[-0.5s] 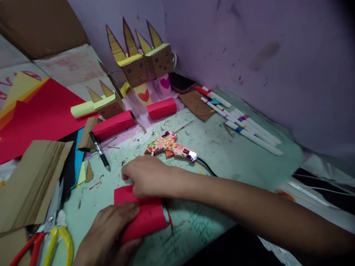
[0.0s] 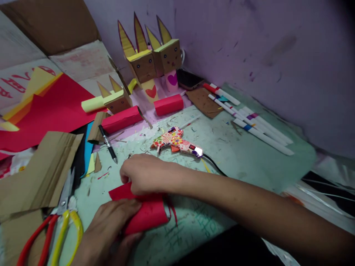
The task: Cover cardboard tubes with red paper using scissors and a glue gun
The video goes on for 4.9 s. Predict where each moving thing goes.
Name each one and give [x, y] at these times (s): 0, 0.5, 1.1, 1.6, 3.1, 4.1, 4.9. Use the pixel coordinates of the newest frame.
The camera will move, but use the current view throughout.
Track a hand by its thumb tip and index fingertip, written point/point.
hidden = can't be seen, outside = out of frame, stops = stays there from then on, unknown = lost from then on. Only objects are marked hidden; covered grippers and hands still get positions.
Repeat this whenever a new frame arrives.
cardboard tube with red paper wrap: [143, 211] [144, 211] [143, 212] [142, 203] [146, 195] [149, 202] [148, 210]
right hand: [137, 186]/[127, 186] [135, 184]/[127, 183] [136, 181]/[128, 179] [152, 237]/[148, 198] [162, 177]/[156, 166] [157, 182]/[149, 186] [157, 197]/[138, 201]

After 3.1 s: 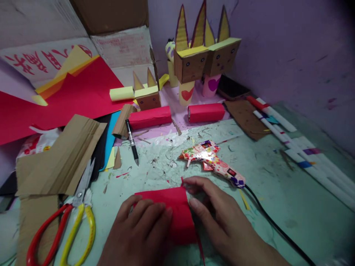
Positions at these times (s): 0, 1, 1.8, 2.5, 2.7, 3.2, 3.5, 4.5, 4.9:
cardboard tube with red paper wrap: [175, 216] [178, 227] [176, 236] [171, 243] [172, 241] [171, 239] [173, 233] [163, 247] [168, 262]
left hand: [168, 229]/[173, 217] [168, 227]/[171, 219] [168, 253]/[176, 236] outside/[106, 257] [106, 260]/[116, 248] [108, 261]/[121, 252] [109, 262]/[124, 254] [126, 258]/[133, 236] outside
right hand: [193, 198]/[186, 181] [188, 203]/[181, 207] [189, 224]/[167, 222] [205, 230]/[176, 237] [205, 230]/[180, 239] [204, 225]/[178, 237] [203, 226]/[180, 230] [204, 235]/[172, 233] [220, 234]/[204, 213]

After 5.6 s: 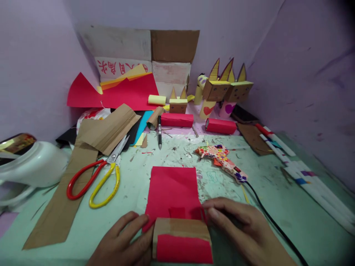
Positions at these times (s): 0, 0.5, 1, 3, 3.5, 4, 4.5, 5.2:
cardboard tube with red paper wrap: [180, 225] [178, 225] [180, 223] [182, 212] [176, 207] [182, 206] [191, 206] [188, 206]
small red paper rectangle: [177, 213] [173, 210] [171, 194] [154, 150] stops
left hand: [143, 245]/[162, 240] [153, 240]/[162, 239] [155, 240]/[161, 240] unknown
right hand: [208, 208]/[200, 214] [184, 207]/[178, 211] [182, 176]/[178, 180] [198, 174]/[184, 162] [185, 177]/[176, 168] [186, 177]/[176, 171] [217, 202]/[205, 203] [284, 186]/[275, 181]

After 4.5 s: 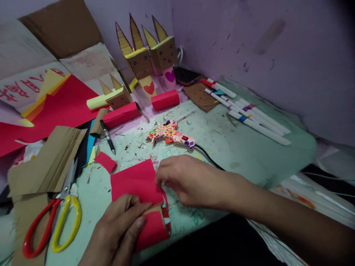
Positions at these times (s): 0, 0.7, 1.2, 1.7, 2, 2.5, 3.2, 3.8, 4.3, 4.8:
thin red paper strip: [165, 199] [165, 199] [219, 142] [275, 83] [225, 110] stops
left hand: [145, 219]/[158, 205] [142, 219]/[154, 206] [140, 218]/[152, 203] [141, 216]/[153, 206] [141, 212]/[151, 205] [140, 213]/[148, 212] [140, 236]/[141, 212] [135, 222]/[142, 203] [138, 227]/[134, 198] [136, 227]/[135, 205]
right hand: [169, 183]/[159, 191] [206, 144]/[195, 143] [167, 207]/[168, 206] [273, 87]/[275, 74] [180, 200]/[171, 168] [156, 250]/[143, 197] [150, 252]/[147, 197] [152, 234]/[146, 200] [150, 228]/[146, 200] [159, 173]/[150, 177]

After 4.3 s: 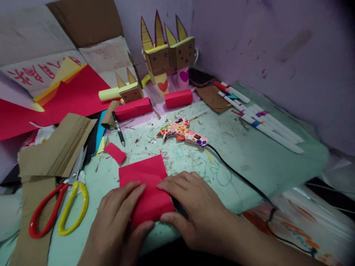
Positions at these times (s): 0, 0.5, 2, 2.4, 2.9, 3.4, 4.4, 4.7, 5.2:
cardboard tube with red paper wrap: [150, 194] [150, 192] [147, 190] [150, 184] [143, 186] [143, 190] [139, 194] [138, 193] [139, 189]
left hand: [146, 217]/[145, 189] [143, 217]/[146, 195] [144, 218]/[146, 192] [139, 208]/[144, 185] [133, 189]/[141, 175] [143, 173]/[145, 166] [142, 170]/[146, 173] [140, 171]/[145, 174] [142, 169]/[140, 180]
right hand: [160, 219]/[156, 192] [171, 167]/[161, 170] [161, 168]/[157, 161] [174, 159]/[162, 156] [153, 205]/[146, 193] [154, 204]/[139, 192] [146, 189]/[142, 186] [144, 198]/[140, 181] [152, 189]/[143, 175]

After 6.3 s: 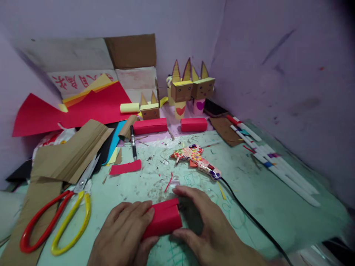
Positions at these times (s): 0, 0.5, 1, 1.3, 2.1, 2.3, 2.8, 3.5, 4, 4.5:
cardboard tube with red paper wrap: [162, 219] [161, 219] [160, 219] [164, 221] [161, 206] [154, 204] [152, 207] [153, 204] [150, 217] [160, 228]
right hand: [179, 229]/[179, 191] [171, 236]/[176, 190] [178, 223]/[177, 191] [178, 210]/[184, 203] [174, 201]/[175, 193] [171, 200]/[171, 192] [167, 206]/[166, 195] [165, 215]/[165, 195] [176, 237]/[164, 192] [174, 255]/[162, 185]

